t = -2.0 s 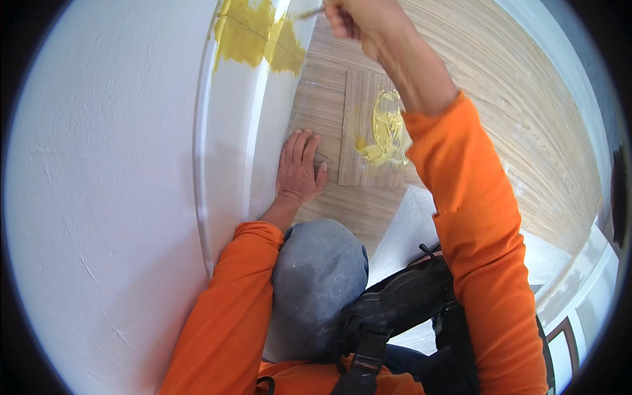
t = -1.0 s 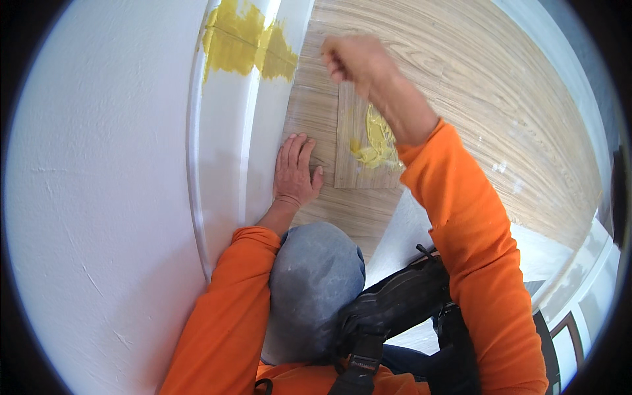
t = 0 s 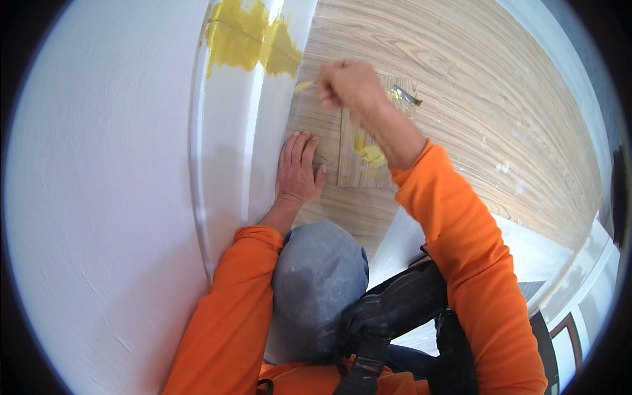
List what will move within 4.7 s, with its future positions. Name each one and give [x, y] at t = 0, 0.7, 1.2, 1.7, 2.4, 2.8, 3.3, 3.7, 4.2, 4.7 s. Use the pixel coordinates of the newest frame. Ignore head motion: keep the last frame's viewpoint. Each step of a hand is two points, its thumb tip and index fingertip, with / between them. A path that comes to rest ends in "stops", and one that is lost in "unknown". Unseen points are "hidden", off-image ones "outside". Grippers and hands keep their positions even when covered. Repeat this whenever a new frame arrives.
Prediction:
small putty knife with yellow filler: [306, 85] [321, 75] [314, 53] [316, 70] [303, 43] [302, 46] [310, 22] [306, 65] [296, 54] [307, 71]
right hand: [320, 72]/[322, 82] [335, 73]/[333, 77] [327, 47]/[327, 53] [328, 60]/[329, 69] [318, 36]/[316, 43] [315, 42]/[316, 50] [330, 22]/[327, 30] [315, 63]/[319, 62] [307, 49]/[305, 51] [321, 57]/[319, 62]

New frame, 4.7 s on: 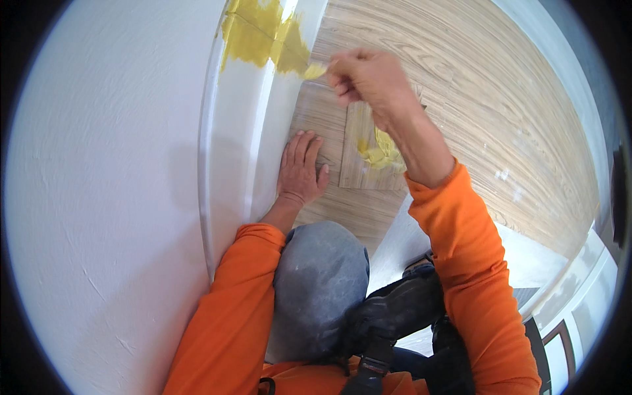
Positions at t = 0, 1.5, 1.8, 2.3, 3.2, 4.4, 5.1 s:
small putty knife with yellow filler: [317, 71] [311, 63] [326, 49] [308, 39] [314, 45] [315, 39] [317, 17]
right hand: [333, 58]/[330, 63] [317, 60]/[321, 60] [339, 50]/[340, 54] [320, 28]/[320, 38] [320, 39]/[325, 51] [326, 26]/[327, 36] [335, 8]/[333, 17]

